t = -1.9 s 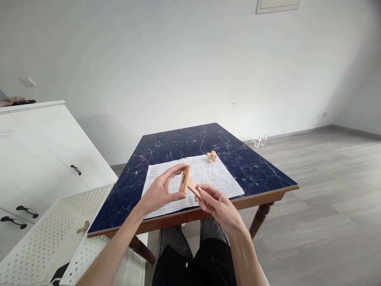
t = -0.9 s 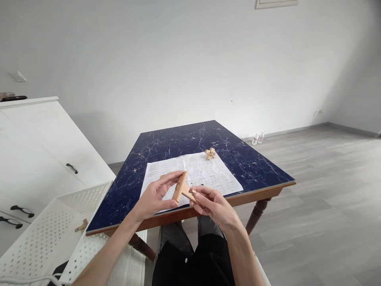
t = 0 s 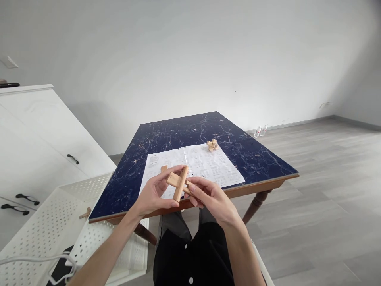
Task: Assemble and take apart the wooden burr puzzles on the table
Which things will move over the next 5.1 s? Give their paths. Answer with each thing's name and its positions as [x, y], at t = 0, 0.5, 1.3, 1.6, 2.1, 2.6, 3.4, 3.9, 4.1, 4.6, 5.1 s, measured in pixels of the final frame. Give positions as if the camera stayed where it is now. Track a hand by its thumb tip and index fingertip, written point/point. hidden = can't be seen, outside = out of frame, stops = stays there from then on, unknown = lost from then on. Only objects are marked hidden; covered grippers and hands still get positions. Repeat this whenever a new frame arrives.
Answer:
slotted flat wooden puzzle piece: [180, 184] [180, 182] [166, 172] [143, 176] [144, 177] [151, 174] [168, 177] [174, 180] [174, 180] [179, 175] [226, 151]
notched flat wooden puzzle piece: [180, 183] [180, 182] [175, 176] [151, 178] [152, 180] [158, 170] [163, 170] [161, 178] [163, 176] [174, 169] [224, 148]
flat wooden puzzle piece with central hole: [164, 169] [164, 169] [164, 169] [164, 169] [158, 169] [147, 168] [165, 180] [166, 190] [170, 189] [182, 177] [226, 154]
left hand: [180, 208]/[184, 168] [170, 196]/[181, 162] [159, 166]/[173, 162] [138, 170]/[147, 168] [136, 173]/[146, 168] [156, 174]/[156, 166] [157, 181]/[168, 166] unknown
right hand: [189, 184]/[182, 185] [190, 184]/[182, 181] [185, 173]/[180, 170] [169, 172]/[172, 172] [167, 172]/[167, 176] [161, 171]/[158, 181] [165, 186]/[164, 197] [168, 192]/[167, 204] [171, 190]/[171, 204] [185, 177]/[183, 189] [222, 152]/[224, 160]

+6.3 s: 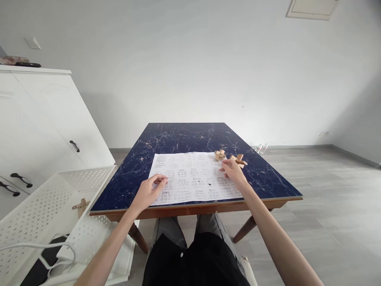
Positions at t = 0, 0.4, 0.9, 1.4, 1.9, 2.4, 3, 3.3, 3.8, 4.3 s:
small pale wooden burr puzzle: [220, 156] [220, 155] [206, 157] [188, 178] [192, 186] [201, 185] [204, 193] [205, 196] [201, 188] [195, 181]
left hand: [167, 180]/[168, 181] [167, 180]/[168, 182] [167, 180]/[168, 182] [185, 181]/[185, 170] [194, 195]/[197, 180] [199, 182]/[202, 188] [199, 177]/[204, 199] [200, 178]/[205, 205] [192, 171]/[203, 191] [190, 172]/[192, 190]
right hand: [221, 164]/[222, 164] [216, 159]/[217, 159] [208, 156]/[207, 165] [191, 178]/[200, 189] [194, 190]/[206, 200] [202, 186]/[215, 197] [204, 191]/[213, 196] [205, 191]/[212, 198] [202, 190]/[211, 198] [199, 181]/[201, 192]

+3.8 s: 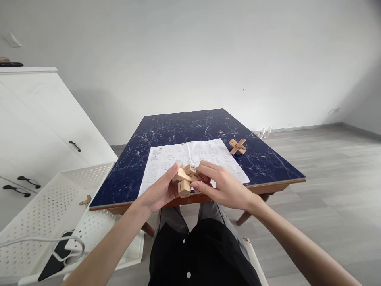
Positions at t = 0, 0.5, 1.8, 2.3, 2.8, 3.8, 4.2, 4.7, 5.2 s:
slotted flat wooden puzzle piece: [238, 146] [238, 146] [238, 146] [238, 146] [238, 146] [238, 146] [234, 146] [228, 144] [184, 171]
notched flat wooden puzzle piece: [237, 145] [237, 145] [237, 145] [237, 145] [237, 145] [237, 145] [232, 144] [228, 142] [188, 175]
flat wooden puzzle piece with central hole: [239, 148] [239, 148] [239, 148] [239, 148] [239, 148] [239, 148] [235, 148] [227, 145] [187, 182]
small pale wooden burr puzzle: [185, 180] [181, 172] [173, 169] [185, 164] [182, 169] [152, 150] [144, 150] stops
left hand: [179, 162]/[194, 181] [180, 163]/[183, 181] [170, 168]/[179, 169] [176, 170]/[171, 160] [189, 178]/[179, 160] [162, 152]/[152, 144] [153, 171]/[148, 162] [145, 171]/[145, 168] [195, 201]/[189, 158]
right hand: [190, 181]/[202, 188] [189, 172]/[192, 182] [181, 168]/[182, 179] [199, 161]/[199, 163] [196, 165]/[191, 167] [198, 166]/[194, 169] [234, 150]/[234, 146] [231, 143]/[231, 145] [193, 174]/[192, 175]

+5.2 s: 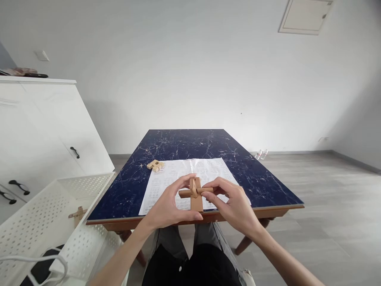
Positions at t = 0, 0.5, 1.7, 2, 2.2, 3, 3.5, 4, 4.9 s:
slotted flat wooden puzzle piece: [193, 188] [192, 191] [202, 170] [202, 171] [202, 171] [193, 177] [165, 174] [167, 177] [175, 183]
notched flat wooden puzzle piece: [198, 191] [199, 195] [203, 171] [204, 172] [203, 172] [198, 177] [210, 170] [185, 171] [182, 179]
flat wooden puzzle piece with central hole: [196, 199] [195, 202] [176, 171] [175, 177] [174, 177] [175, 177] [175, 177] [175, 177] [179, 181]
left hand: [204, 219]/[198, 174] [199, 217]/[199, 181] [182, 178]/[175, 162] [179, 186]/[177, 171] [180, 186]/[176, 169] [197, 193]/[197, 165] [173, 186]/[168, 164] [178, 189]/[167, 177] [184, 185]/[183, 172]
right hand: [203, 191]/[202, 192] [205, 194]/[203, 196] [208, 168]/[208, 172] [209, 169]/[209, 172] [209, 170]/[209, 173] [204, 174]/[204, 178] [214, 169]/[214, 172] [190, 174]/[188, 176] [188, 183]/[182, 178]

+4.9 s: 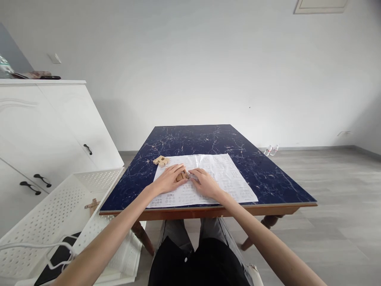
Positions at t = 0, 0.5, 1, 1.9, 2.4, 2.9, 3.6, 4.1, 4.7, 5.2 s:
slotted flat wooden puzzle piece: [179, 178] [162, 181] [158, 178] [152, 172] [153, 174] [152, 173] [152, 173] [150, 174] [153, 174] [155, 175]
notched flat wooden puzzle piece: [187, 174] [167, 176] [164, 172] [158, 165] stops
flat wooden puzzle piece with central hole: [183, 176] [165, 178] [159, 168] [155, 169] [156, 170] [155, 169] [155, 169] [154, 170] [155, 170] [157, 170]
left hand: [188, 180]/[187, 167] [169, 179]/[164, 172] [165, 169]/[155, 163] [157, 171]/[150, 163] [161, 175]/[150, 163] [160, 173]/[149, 163] [159, 173]/[149, 162] [144, 166]/[145, 162] [150, 167]/[151, 163] [151, 168]/[152, 162]
right hand: [192, 178]/[186, 173] [194, 179]/[189, 174] [194, 178]/[189, 175] [225, 168]/[222, 170] [227, 174]/[225, 176] stops

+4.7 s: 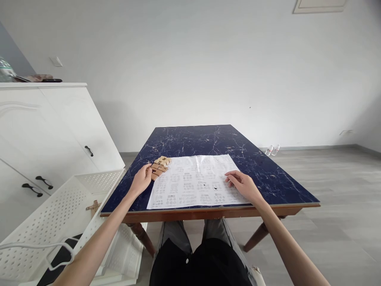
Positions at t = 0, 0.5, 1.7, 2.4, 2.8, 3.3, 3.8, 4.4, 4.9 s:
small pale wooden burr puzzle: [163, 161] [163, 161] [163, 161] [163, 161] [165, 160] [169, 158] [193, 164] [201, 174] [200, 173]
left hand: [151, 169]/[152, 165] [151, 169]/[152, 164] [152, 168]/[153, 163] [165, 163]/[158, 157] [171, 162]/[162, 153] [173, 159]/[167, 151] [199, 169]/[194, 157] [209, 180]/[205, 166] [207, 179]/[201, 166]

